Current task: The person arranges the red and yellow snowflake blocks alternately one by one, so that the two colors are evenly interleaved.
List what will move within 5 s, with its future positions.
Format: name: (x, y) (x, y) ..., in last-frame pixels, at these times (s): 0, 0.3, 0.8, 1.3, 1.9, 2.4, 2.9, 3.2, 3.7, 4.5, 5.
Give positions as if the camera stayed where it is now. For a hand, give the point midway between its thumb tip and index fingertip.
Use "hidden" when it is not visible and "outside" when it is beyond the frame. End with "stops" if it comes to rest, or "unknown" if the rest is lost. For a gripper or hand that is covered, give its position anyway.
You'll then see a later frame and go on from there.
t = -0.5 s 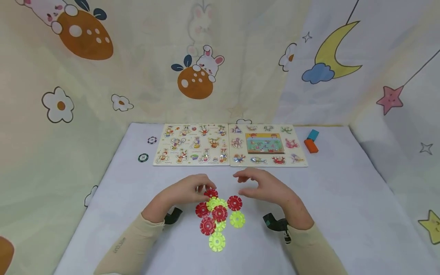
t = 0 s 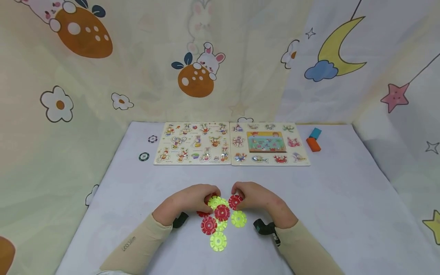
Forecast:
yellow snowflake block: (215, 202) (216, 204) (206, 189) (178, 172) (165, 174) (165, 175) (165, 176) (164, 176) (164, 177) hidden hidden
red snowflake block: (235, 202) (235, 202) (236, 202) (236, 202) (238, 204) (233, 184) (199, 168) (183, 170) (177, 176) stops
left hand: (218, 207) (218, 209) (208, 193) (179, 175) (165, 176) (165, 178) (165, 178) (166, 179) (165, 178) (177, 178) (177, 178)
right hand: (236, 204) (237, 204) (237, 205) (237, 205) (239, 202) (233, 181) (202, 166) (186, 167) (180, 175) (182, 178) (197, 180)

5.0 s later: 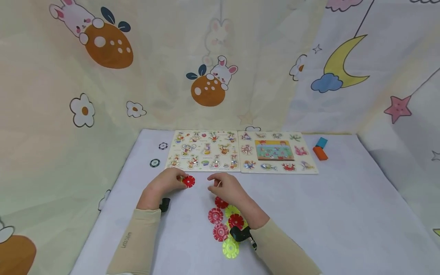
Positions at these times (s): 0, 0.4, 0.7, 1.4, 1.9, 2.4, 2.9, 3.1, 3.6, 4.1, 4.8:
yellow snowflake block: (232, 212) (232, 212) (232, 212) (233, 211) (233, 213) (225, 185) (203, 181) stops
left hand: (188, 183) (188, 183) (188, 183) (188, 183) (188, 184) (187, 184) (187, 184) (188, 183) (201, 182) stops
right hand: (209, 185) (229, 200) (233, 210) (231, 216) (234, 212) (224, 185) (204, 181) (206, 183) (205, 182) (217, 188) (223, 206)

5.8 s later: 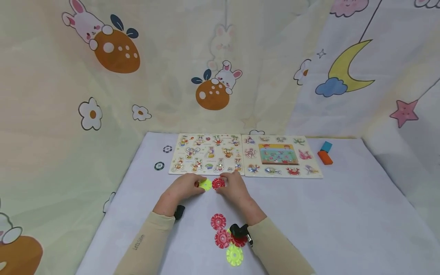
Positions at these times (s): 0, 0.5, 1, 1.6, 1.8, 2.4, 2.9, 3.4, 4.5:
yellow snowflake block: (253, 230) (253, 230) (253, 230) (254, 230) (255, 230) (242, 189) (234, 185) stops
left hand: (207, 186) (218, 184) (220, 186) (219, 186) (220, 186) (219, 186) (218, 185) (219, 186) (235, 185)
right hand: (220, 184) (223, 186) (236, 204) (253, 235) (255, 233) (242, 188) (237, 187) (237, 186) (229, 209)

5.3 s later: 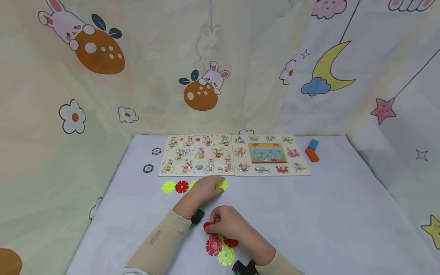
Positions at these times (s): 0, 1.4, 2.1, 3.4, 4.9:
red snowflake block: (209, 227) (235, 184) stops
yellow snowflake block: (226, 256) (226, 256) (226, 256) (227, 255) (215, 242)
left hand: (225, 186) (226, 186) (237, 184) stops
right hand: (210, 229) (240, 185) (240, 185) (226, 259) (224, 234)

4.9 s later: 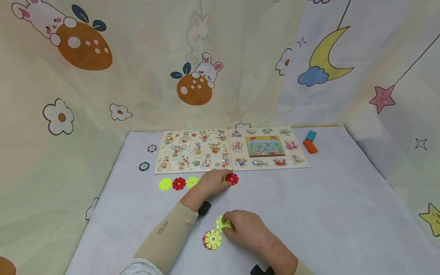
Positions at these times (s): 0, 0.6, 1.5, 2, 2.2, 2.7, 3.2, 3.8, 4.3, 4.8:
yellow snowflake block: (213, 239) (214, 233) (245, 178) (244, 179) (244, 180) (244, 181) (243, 181) (243, 181) (244, 180) (248, 177)
red snowflake block: (236, 231) (236, 231) (236, 231) (236, 231) (236, 231) (236, 231) (237, 230) (261, 183) (262, 185) (262, 181)
left hand: (234, 179) (233, 179) (234, 180) (243, 180) (243, 181) (243, 181) (243, 181) (243, 182) (249, 182) (255, 180)
right hand: (223, 231) (222, 235) (251, 178) (252, 181) (252, 183) (243, 218) (238, 228) (262, 181) stops

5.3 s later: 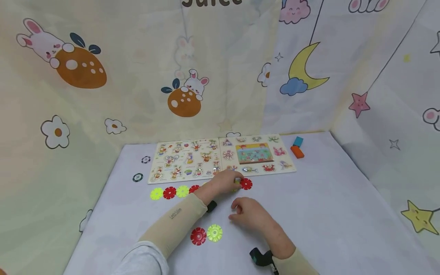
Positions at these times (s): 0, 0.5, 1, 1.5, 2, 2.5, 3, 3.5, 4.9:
yellow snowflake block: (214, 233) (214, 236) (219, 240) (229, 233) (259, 180) stops
red snowflake block: (198, 236) (198, 236) (198, 236) (198, 236) (198, 236) (198, 236) (198, 236) (196, 238) (270, 181)
left hand: (245, 184) (247, 185) (246, 184) (246, 184) (247, 185) (255, 183) (260, 182) stops
right hand: (232, 215) (215, 239) (220, 244) (230, 230) (263, 179) (262, 183) (248, 206) (202, 241) (273, 180)

